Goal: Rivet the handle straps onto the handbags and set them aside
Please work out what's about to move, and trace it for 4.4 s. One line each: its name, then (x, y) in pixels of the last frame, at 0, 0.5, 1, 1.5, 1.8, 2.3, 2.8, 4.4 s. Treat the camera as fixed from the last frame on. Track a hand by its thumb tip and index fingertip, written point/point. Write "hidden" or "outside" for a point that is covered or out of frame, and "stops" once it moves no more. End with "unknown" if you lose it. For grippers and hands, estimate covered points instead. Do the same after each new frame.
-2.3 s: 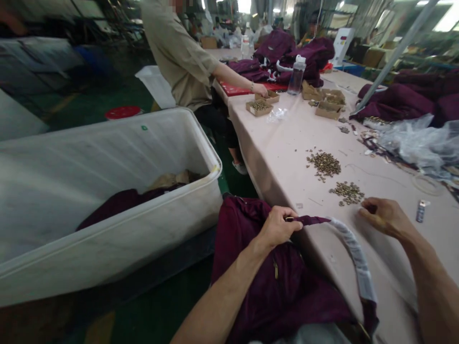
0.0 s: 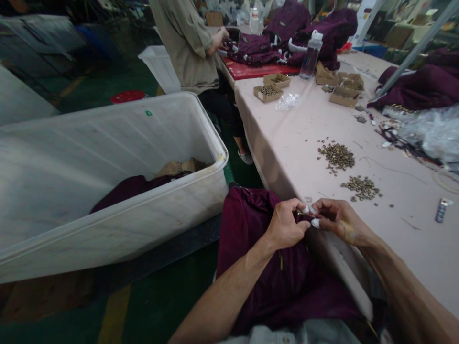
left hand: (308, 225)/(308, 215) (307, 223)/(306, 213) (313, 215)/(311, 206) (302, 214)/(304, 212) (306, 215)/(305, 207) (309, 219)/(316, 213) (302, 199)/(306, 195) unknown
right hand: (314, 224)/(314, 217) (313, 223)/(314, 226) (325, 202)/(325, 195) (295, 191)/(301, 168) (299, 185)/(307, 163) (358, 216)/(360, 195) (367, 245)/(365, 221) (457, 299)/(415, 235)

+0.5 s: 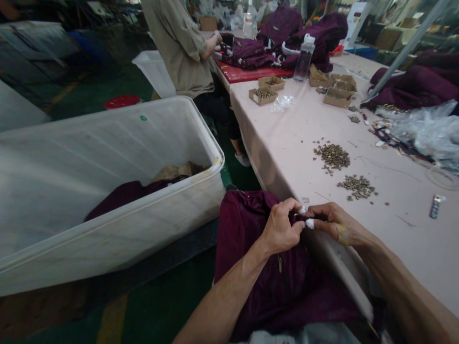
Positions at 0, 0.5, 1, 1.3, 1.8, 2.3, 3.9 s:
purple handbag with white-wrapped strap: (278, 268) (280, 265) (281, 267) (281, 271) (277, 275) (280, 278) hidden
left hand: (305, 224)/(303, 215) (311, 216)/(308, 207) (300, 216)/(302, 213) (304, 217)/(302, 208) (307, 220)/(313, 214) (299, 201)/(303, 197) unknown
right hand: (311, 224)/(312, 228) (322, 202)/(322, 195) (293, 193)/(298, 170) (296, 187)/(303, 164) (355, 215)/(356, 195) (365, 244)/(363, 220) (446, 297)/(404, 236)

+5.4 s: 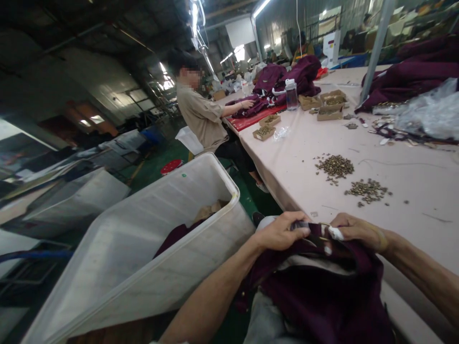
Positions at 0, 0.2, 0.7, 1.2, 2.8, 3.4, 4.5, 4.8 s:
purple handbag with white-wrapped strap: (319, 291) (324, 284) (310, 254) (303, 249) (301, 264) (306, 271) (309, 278) (307, 276)
left hand: (313, 235)/(316, 233) (311, 224)/(310, 224) (303, 214)/(301, 222) (299, 217)/(300, 223) (300, 221)/(300, 226) (304, 223)/(305, 224) stops
right hand: (335, 235)/(331, 255) (337, 222)/(338, 239) (341, 200)/(338, 208) (331, 178)/(330, 180) unknown

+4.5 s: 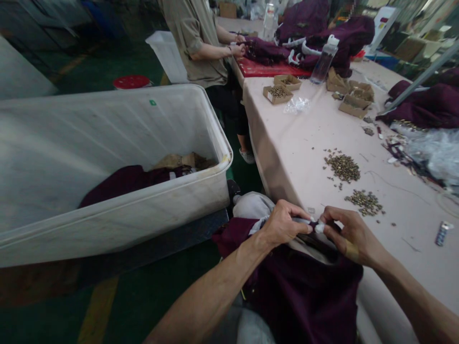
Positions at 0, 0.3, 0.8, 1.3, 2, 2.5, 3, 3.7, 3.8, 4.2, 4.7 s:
purple handbag with white-wrapped strap: (301, 285) (302, 283) (300, 284) (304, 279) (302, 273) (304, 282) stops
left hand: (311, 230)/(313, 222) (312, 228)/(314, 221) (311, 230)/(315, 220) (338, 244)/(331, 244) (328, 230)/(326, 229) (324, 233)/(323, 229) (325, 234)/(325, 229) (325, 235)/(327, 230) (325, 236)/(328, 231) (324, 238)/(328, 236) (322, 234)/(323, 225)
right hand: (325, 229)/(327, 230) (329, 226)/(329, 214) (345, 253)/(336, 247) (349, 253)/(343, 246) (380, 219)/(378, 218) (378, 224)/(384, 229) (359, 237)/(359, 235) (340, 237)/(338, 237) (340, 236)/(340, 238) (341, 237)/(333, 228) (334, 233)/(325, 222)

